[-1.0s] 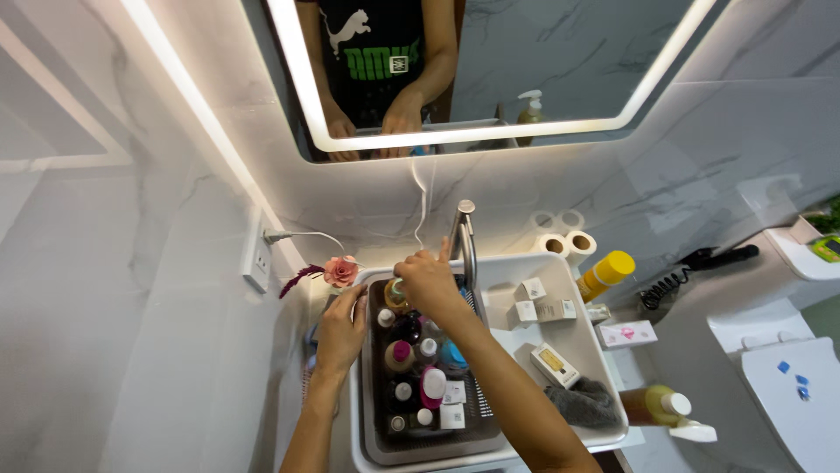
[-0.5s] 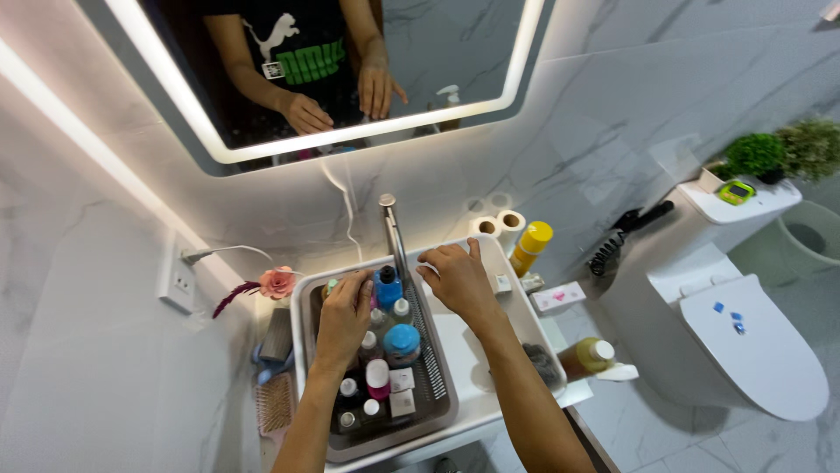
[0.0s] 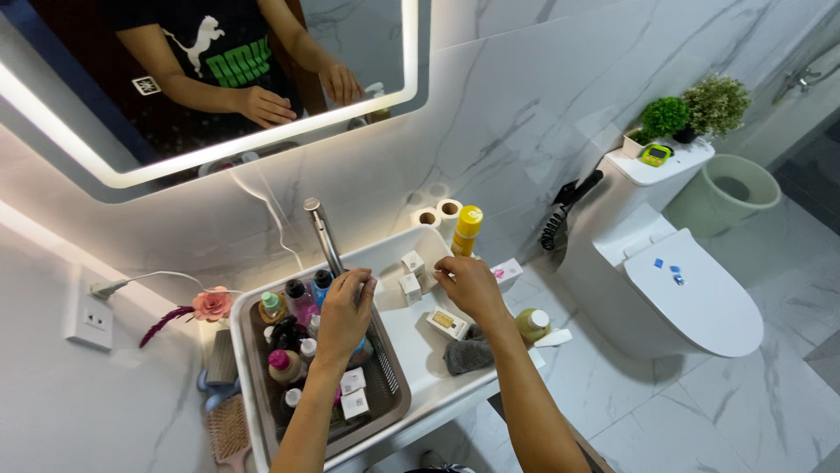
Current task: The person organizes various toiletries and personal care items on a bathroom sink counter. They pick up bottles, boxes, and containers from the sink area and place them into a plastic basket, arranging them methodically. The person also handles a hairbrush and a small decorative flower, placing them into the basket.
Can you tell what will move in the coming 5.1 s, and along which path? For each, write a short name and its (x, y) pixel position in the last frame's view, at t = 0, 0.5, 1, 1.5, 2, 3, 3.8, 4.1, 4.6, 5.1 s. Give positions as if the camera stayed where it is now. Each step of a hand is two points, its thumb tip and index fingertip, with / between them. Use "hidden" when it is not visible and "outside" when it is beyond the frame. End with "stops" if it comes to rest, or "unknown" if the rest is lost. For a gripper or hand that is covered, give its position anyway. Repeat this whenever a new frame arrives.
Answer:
white box with gold label: (448, 323) (448, 323) (439, 321) (434, 321) (388, 358) hidden (369, 367) stops
left hand: (373, 281)/(368, 273) (397, 284)/(397, 275) (381, 303)/(376, 286) (357, 327)/(351, 310) (346, 360)/(339, 351) (365, 403)/(361, 391) (377, 397)/(370, 377) (371, 395)/(370, 384) (360, 400)/(366, 382) (356, 400)/(365, 380)
right hand: (435, 273)/(438, 270) (447, 302)/(448, 296) (452, 332)/(451, 314) (435, 321)/(443, 301) (392, 357)/(389, 324) (371, 383)/(359, 365) (382, 366)/(367, 359) (408, 302)/(397, 295) (412, 289)/(398, 282) (411, 311)/(401, 292)

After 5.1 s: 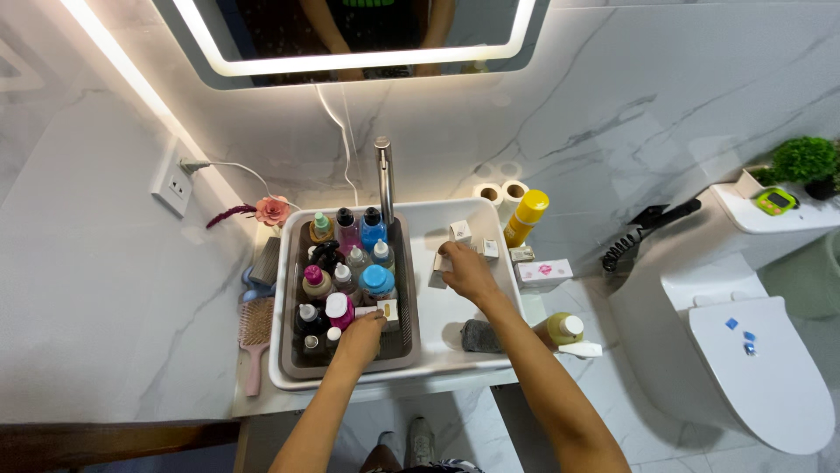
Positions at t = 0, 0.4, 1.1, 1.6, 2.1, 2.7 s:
small white carton: (442, 264) (410, 308) hidden hidden (391, 340) (391, 340)
left hand: (370, 337)/(384, 323) (370, 331)/(384, 299) (376, 331)/(389, 313) (382, 327)/(387, 309) (401, 307)/(394, 299) (369, 246)/(373, 224)
right hand: (446, 274)/(442, 253) (420, 314)/(417, 292) (394, 347)/(386, 326) (392, 352)/(389, 330) (440, 278)/(441, 267) (462, 237)/(464, 221)

